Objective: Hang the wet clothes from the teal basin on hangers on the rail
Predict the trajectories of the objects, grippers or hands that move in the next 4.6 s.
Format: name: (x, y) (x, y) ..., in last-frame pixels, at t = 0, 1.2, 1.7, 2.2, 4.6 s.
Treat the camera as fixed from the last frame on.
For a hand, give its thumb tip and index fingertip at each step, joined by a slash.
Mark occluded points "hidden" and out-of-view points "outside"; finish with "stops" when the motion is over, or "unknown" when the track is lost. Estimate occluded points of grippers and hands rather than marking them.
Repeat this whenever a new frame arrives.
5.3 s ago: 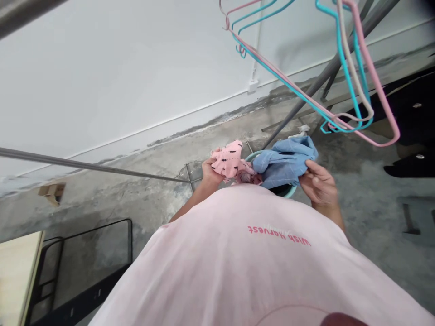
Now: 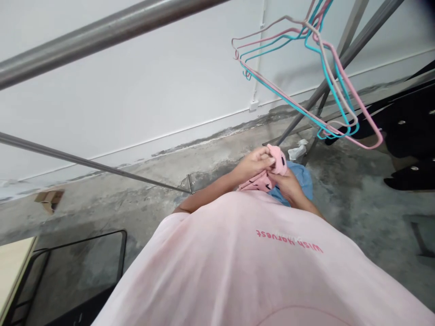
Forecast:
pink top with black dashes: (266, 172) (273, 170) (266, 175) (260, 180) (262, 174)
pale beige hanger: (299, 71) (299, 71) (299, 71) (299, 69) (285, 163)
left hand: (276, 158)/(273, 157) (250, 152)/(250, 157) unknown
right hand: (265, 172)/(268, 161) (312, 166)/(318, 159) (388, 144)/(403, 133) (334, 113)/(335, 105) (300, 167)/(293, 167)

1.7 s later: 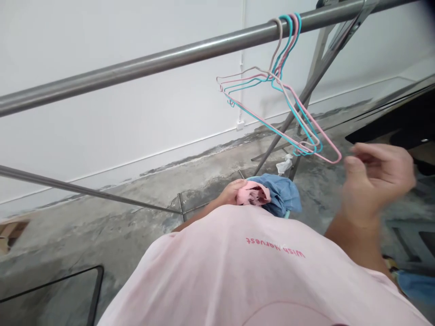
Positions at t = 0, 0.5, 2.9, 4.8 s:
pale beige hanger: (271, 100) (272, 100) (270, 176) (282, 184)
right hand: (344, 157)/(353, 148) (303, 133)/(303, 126) (283, 179)/(278, 179) (279, 185)/(278, 188)

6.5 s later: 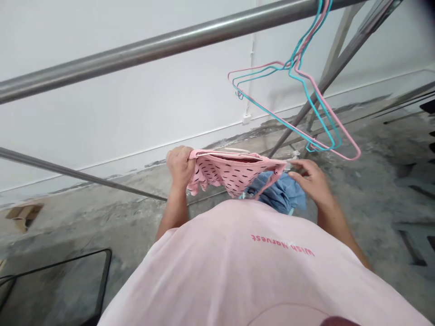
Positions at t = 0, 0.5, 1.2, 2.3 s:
pink top with black dashes: (232, 172) (236, 178) (230, 177) (237, 185)
pale beige hanger: (235, 156) (227, 157) (229, 163) hidden
left hand: (191, 153)/(194, 156) (193, 159)/(198, 157) (196, 155)/(204, 151) unknown
right hand: (289, 172)/(288, 166) (294, 175)/(297, 174) (269, 193)/(271, 188) (265, 185)/(264, 186)

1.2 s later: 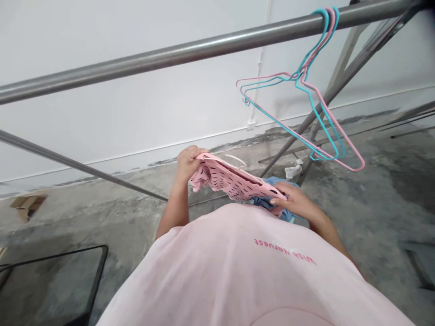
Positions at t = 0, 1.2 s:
pink top with black dashes: (232, 180) (239, 189)
right hand: (271, 198)/(273, 194) (267, 190)/(266, 191)

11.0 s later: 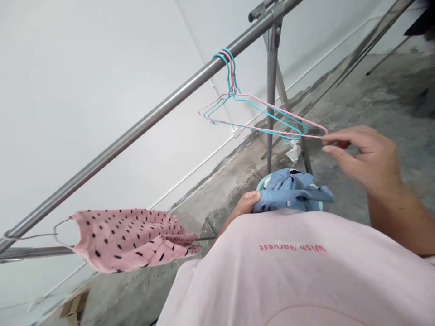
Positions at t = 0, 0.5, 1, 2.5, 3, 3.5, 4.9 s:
blue checked shirt: (289, 192) (287, 192) (286, 192) (280, 184) (283, 185) (285, 188) (295, 181)
teal hanger: (250, 116) (240, 114) (238, 107) (324, 183) (318, 186) (312, 189) (292, 189)
right hand: (322, 146)/(318, 143) (278, 127)/(272, 118) (281, 131)/(271, 133) (336, 179)/(332, 186) unknown

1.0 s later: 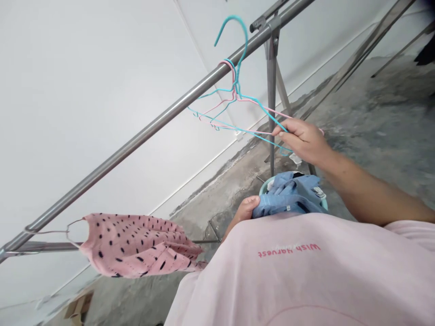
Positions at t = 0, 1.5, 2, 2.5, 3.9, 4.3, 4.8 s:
blue checked shirt: (288, 196) (283, 188) (286, 188) (288, 192) (298, 184) (319, 178) (309, 184)
teal hanger: (239, 112) (327, 187) (321, 190) (316, 193) (294, 192) (293, 174) (284, 179)
left hand: (261, 197)/(263, 206) (247, 173)/(253, 170) (256, 174)/(262, 171) (265, 179)/(268, 179) (255, 186)/(252, 187) (250, 174)/(249, 173) (246, 174)/(245, 171)
right hand: (281, 135)/(272, 137) (339, 182)/(336, 190) unknown

